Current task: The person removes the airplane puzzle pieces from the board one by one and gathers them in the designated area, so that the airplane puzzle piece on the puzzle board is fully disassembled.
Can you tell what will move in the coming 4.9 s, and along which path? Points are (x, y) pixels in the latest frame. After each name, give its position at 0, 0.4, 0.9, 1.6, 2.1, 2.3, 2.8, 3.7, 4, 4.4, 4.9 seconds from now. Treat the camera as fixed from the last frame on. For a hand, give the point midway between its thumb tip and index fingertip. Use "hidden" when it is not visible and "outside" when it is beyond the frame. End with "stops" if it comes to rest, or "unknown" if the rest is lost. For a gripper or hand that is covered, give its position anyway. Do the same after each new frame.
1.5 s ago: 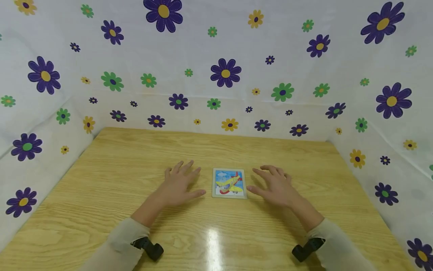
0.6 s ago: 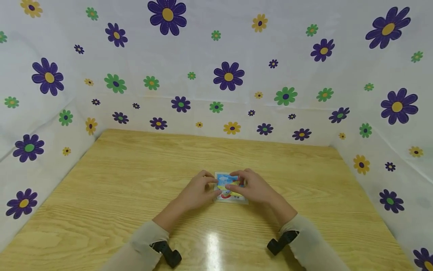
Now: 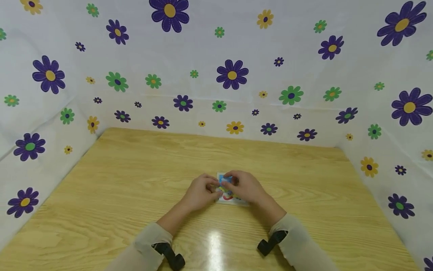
left hand: (223, 188) (222, 189) (222, 189) (222, 189) (223, 191) (223, 191) (227, 199) (224, 197) stops

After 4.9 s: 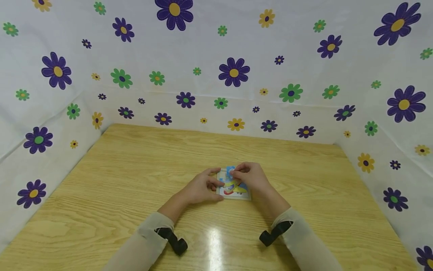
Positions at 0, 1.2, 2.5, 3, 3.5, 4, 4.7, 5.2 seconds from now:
blue puzzle piece with white cloud: (231, 171) (253, 174) hidden (256, 174) stops
blue sky puzzle piece: hidden (233, 173) (233, 173) (233, 173) (235, 173) (234, 172) (233, 172) (242, 171)
right hand: (234, 171) (257, 170) (238, 167) (226, 173) (227, 173) (231, 169) (234, 169) (244, 168)

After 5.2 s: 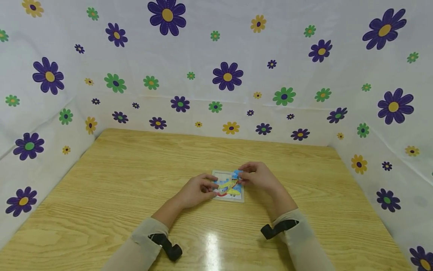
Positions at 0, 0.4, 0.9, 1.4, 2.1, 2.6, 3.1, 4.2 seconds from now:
blue sky puzzle piece: (237, 175) (247, 177) (255, 177) (260, 177) (262, 178) stops
right hand: (239, 172) (249, 172) (258, 173) (262, 173) (263, 176) (260, 170) (252, 170) (232, 178)

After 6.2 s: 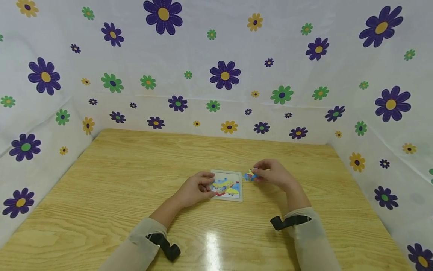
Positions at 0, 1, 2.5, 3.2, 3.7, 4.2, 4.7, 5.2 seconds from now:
puzzle piece with red and yellow airplane tail: (251, 175) (274, 176) (275, 179) hidden hidden (279, 179) stops
right hand: (253, 169) (274, 171) (272, 171) (258, 169) (250, 170) (237, 175) (226, 179) (222, 181)

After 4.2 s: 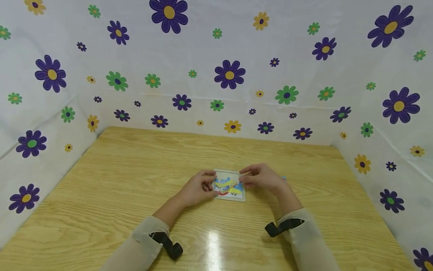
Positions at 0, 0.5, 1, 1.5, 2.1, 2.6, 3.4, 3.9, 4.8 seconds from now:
puzzle piece with yellow wing tip: (220, 184) (220, 184) (220, 184) (220, 184) (220, 183) (223, 182) (242, 185) (250, 187) (249, 187)
right hand: (240, 175) (229, 179) (225, 180) (223, 181) (225, 180) (227, 177) (245, 179) (251, 182) (251, 182)

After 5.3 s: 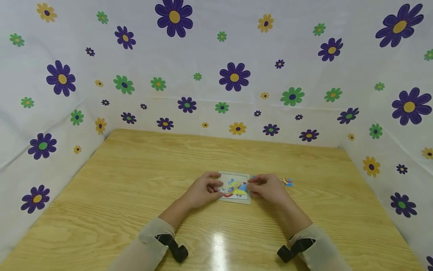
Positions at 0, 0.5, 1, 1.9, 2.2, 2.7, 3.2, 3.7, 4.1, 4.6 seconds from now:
puzzle piece with yellow airplane body: (234, 185) (234, 185) (233, 184) (243, 185) (253, 186) (264, 187) (270, 189) (270, 190) hidden hidden
right hand: (247, 182) (232, 180) (232, 182) (245, 180) (255, 180) (267, 184) (269, 188) (269, 188) (265, 185) (246, 184)

